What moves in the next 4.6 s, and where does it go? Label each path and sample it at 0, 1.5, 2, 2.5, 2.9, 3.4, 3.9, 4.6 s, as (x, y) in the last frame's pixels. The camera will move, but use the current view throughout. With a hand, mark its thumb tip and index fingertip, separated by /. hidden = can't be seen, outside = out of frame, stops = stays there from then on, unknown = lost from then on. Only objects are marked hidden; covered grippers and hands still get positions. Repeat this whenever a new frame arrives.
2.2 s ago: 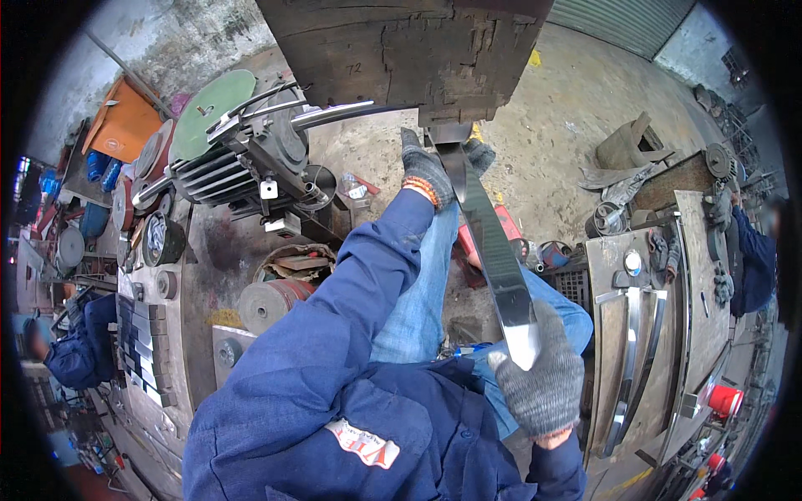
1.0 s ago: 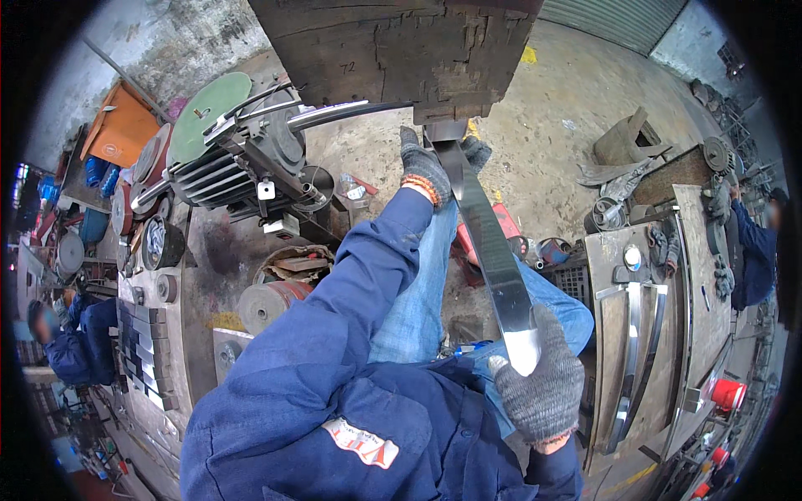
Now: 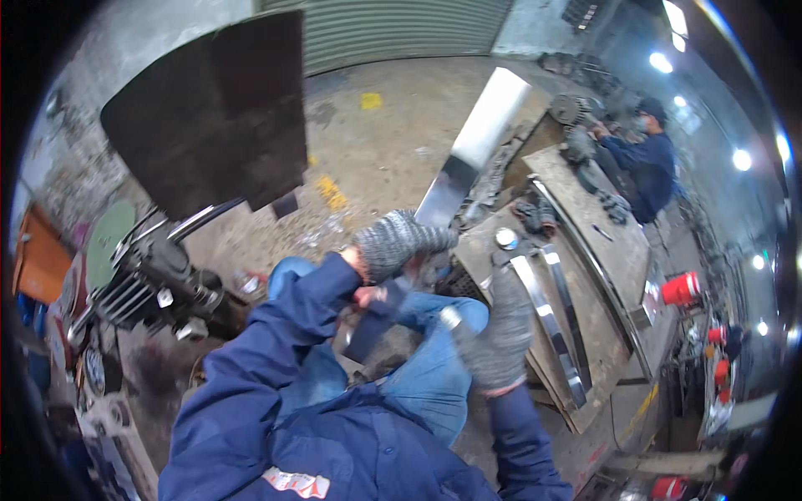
curved polished steel bar: (437, 210) (365, 299) (352, 296) (343, 281) (362, 293) (356, 298) (346, 286) (355, 298)
left hand: (436, 247)/(441, 242) (258, 224)/(305, 208) (257, 220)/(304, 199) (258, 220)/(301, 199) (266, 219)/(303, 204) (258, 220)/(302, 201) stops
right hand: (457, 316)/(493, 269) (437, 409)/(444, 350) (420, 405)/(410, 360) (398, 376)/(389, 339) (428, 402)/(422, 366) (420, 409)/(414, 371) (402, 382)/(392, 345) (415, 404)/(410, 368)

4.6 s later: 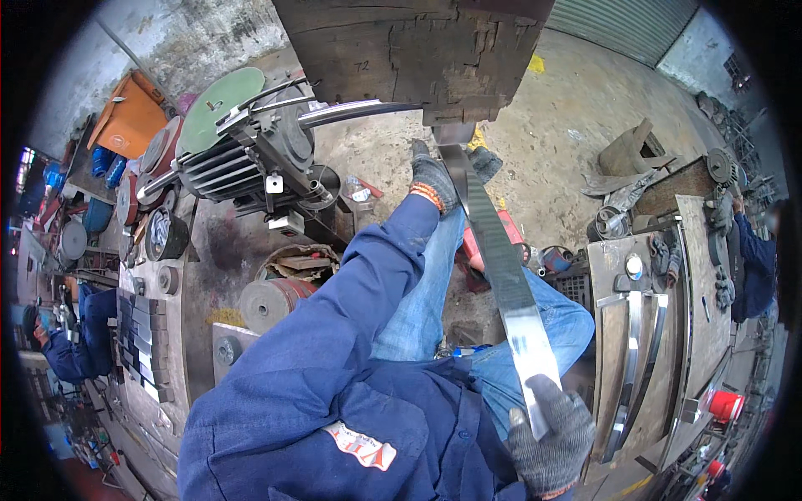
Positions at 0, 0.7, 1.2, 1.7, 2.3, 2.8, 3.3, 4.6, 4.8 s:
curved polished steel bar: (505, 269) (505, 257) (500, 237) (529, 314) (529, 314) (515, 278) (509, 261) (515, 285) (520, 309)
left hand: (418, 142)/(471, 143) (420, 137)/(472, 136) (415, 139)/(475, 136) (468, 198)/(529, 217) (461, 175)/(526, 195) (419, 139)/(475, 141) (416, 137)/(466, 140) (424, 137)/(489, 145) (441, 167)/(509, 183)
right hand: (520, 411)/(539, 376) (513, 386)/(531, 348) (512, 349)/(526, 314) (531, 446)/(563, 417) (533, 448)/(566, 419) (518, 428)/(554, 387) (519, 399)/(538, 367) (516, 440)/(543, 409) (519, 456)/(557, 423)

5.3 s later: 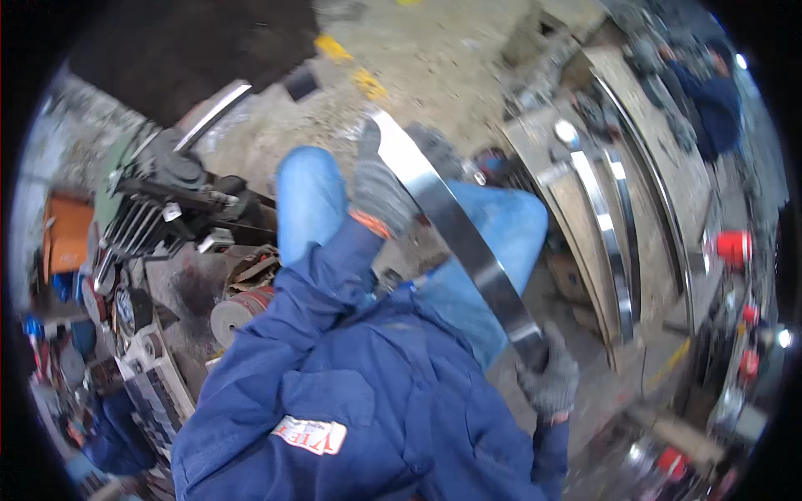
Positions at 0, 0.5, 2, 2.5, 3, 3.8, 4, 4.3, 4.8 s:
curved polished steel bar: (461, 235) (422, 226) (495, 216) (507, 238) (491, 242) (418, 190) (402, 179) (392, 177) (394, 168)
left hand: (360, 128)/(422, 132) (375, 168)/(380, 179) (382, 135)/(388, 104) (412, 215)/(404, 128) (378, 164)/(390, 121) (308, 123)/(336, 113) (304, 118)/(331, 105) (305, 117)/(331, 102) (304, 111)/(324, 93)
right hand: (522, 361)/(550, 320) (532, 327)/(551, 290) (666, 303)/(664, 265) (617, 278)/(615, 256) (618, 272)/(609, 278) (490, 257)/(477, 220) (463, 226)/(459, 199) (451, 203)/(453, 184) (452, 208)/(461, 194)

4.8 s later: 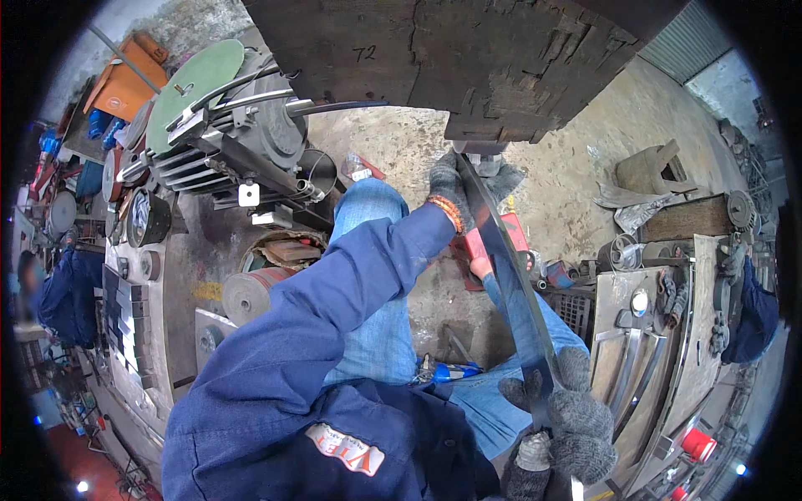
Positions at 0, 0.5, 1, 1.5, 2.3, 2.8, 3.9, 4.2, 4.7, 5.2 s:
curved polished steel bar: (521, 301) (514, 304) (502, 307) (515, 316) (534, 330) (530, 305) (533, 291) (523, 292) (534, 268) (538, 326)
left hand: (456, 150)/(489, 148) (459, 152)/(486, 148) (441, 150)/(473, 147) (453, 160)/(486, 159) (474, 167)/(505, 180) (459, 147)/(494, 148) (444, 140)/(479, 135) (456, 144)/(482, 137) (447, 144)/(458, 128) (452, 166)/(487, 168)
right hand: (554, 390)/(562, 371) (553, 405)/(564, 393) (549, 416)/(560, 409) (542, 427)/(554, 424) (572, 465)/(580, 435) (581, 451)/(586, 421) (585, 408)/(586, 383) (577, 410)/(579, 388) (589, 364)/(587, 347) (594, 454)/(586, 436)

